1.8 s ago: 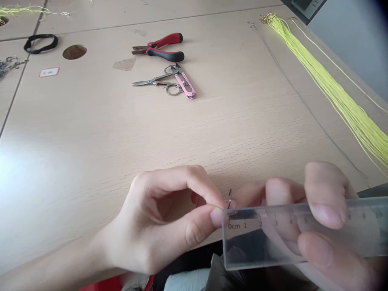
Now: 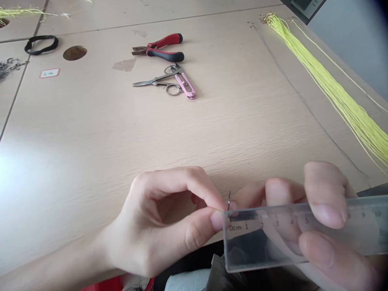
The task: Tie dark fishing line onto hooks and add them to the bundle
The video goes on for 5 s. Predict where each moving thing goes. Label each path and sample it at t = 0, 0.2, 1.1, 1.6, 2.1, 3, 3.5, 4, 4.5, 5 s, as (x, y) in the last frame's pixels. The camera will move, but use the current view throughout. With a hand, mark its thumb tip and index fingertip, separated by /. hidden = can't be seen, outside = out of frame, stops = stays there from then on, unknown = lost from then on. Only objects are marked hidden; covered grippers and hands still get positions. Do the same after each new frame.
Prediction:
left hand: (229, 220)/(241, 236) (231, 222)/(242, 235) (232, 222)/(244, 235) (231, 220)/(247, 232) (229, 218)/(244, 233) (227, 220)/(251, 234) unknown

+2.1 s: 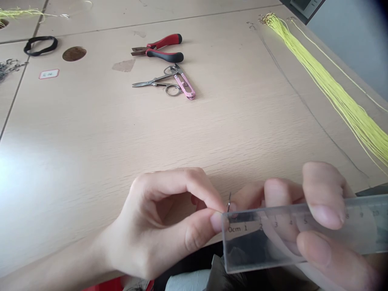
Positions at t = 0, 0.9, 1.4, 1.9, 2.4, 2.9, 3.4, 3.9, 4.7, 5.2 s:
clear plastic ruler: (317, 231) (317, 232) (315, 232) (315, 232) (315, 232) (314, 231) hidden (256, 147) (204, 125) (171, 118)
fishing hook with dark line: (229, 203) (229, 203) (230, 204) (230, 203) (229, 203) (230, 203) (218, 184) (168, 136) (175, 143) (166, 140)

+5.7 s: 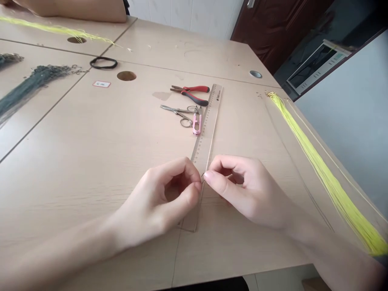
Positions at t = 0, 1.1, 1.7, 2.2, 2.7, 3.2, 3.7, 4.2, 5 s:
fishing hook with dark line: (202, 179) (210, 184) (206, 192) (210, 195) (207, 196) (207, 195) (209, 198) (209, 200) (202, 200)
left hand: (199, 182)/(195, 194) (209, 197)/(208, 202) (201, 193)/(201, 212) (204, 194)/(204, 213) (205, 196)/(205, 214) (197, 196)/(201, 215) (200, 199)/(206, 215) (201, 198)/(211, 218) unknown
right hand: (204, 174)/(214, 192) (214, 186)/(217, 197) (210, 191)/(216, 205) (210, 192)/(224, 215) (215, 192)/(220, 218) (211, 197)/(216, 210) (203, 189)/(221, 218) (206, 194)/(220, 217) (208, 203)/(224, 218)

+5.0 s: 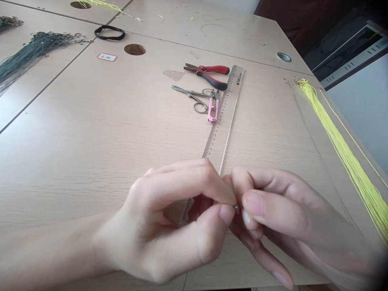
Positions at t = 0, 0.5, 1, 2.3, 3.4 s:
right hand: (236, 208)/(258, 230) (239, 206)/(255, 229) (235, 206)/(257, 232) (227, 198)/(263, 233) (230, 200)/(263, 235)

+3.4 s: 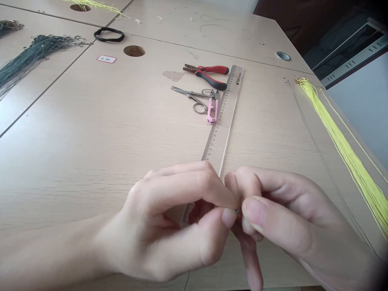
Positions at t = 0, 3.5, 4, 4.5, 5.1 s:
fishing hook with dark line: (238, 211) (293, 72) hidden hidden hidden
right hand: (230, 202)/(264, 237) (307, 59)/(312, 51) (226, 80)/(225, 76) (192, 112)/(193, 109) (194, 109)/(196, 115)

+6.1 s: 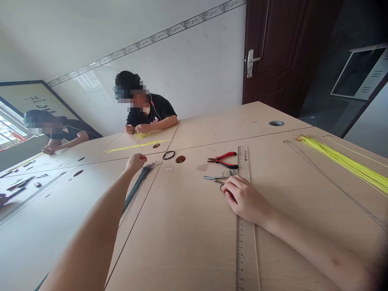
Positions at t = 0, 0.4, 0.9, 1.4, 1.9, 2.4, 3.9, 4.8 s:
fishing hook with dark line: (146, 160) (128, 132) (120, 106) hidden (235, 210) (238, 219) (238, 221) (240, 222)
left hand: (149, 156)/(148, 156) (130, 131)/(127, 131) unknown
right hand: (225, 191)/(225, 196) (222, 192)/(224, 193) (221, 192)/(220, 188) (226, 190)/(224, 183) (290, 246)/(284, 236) outside outside unknown

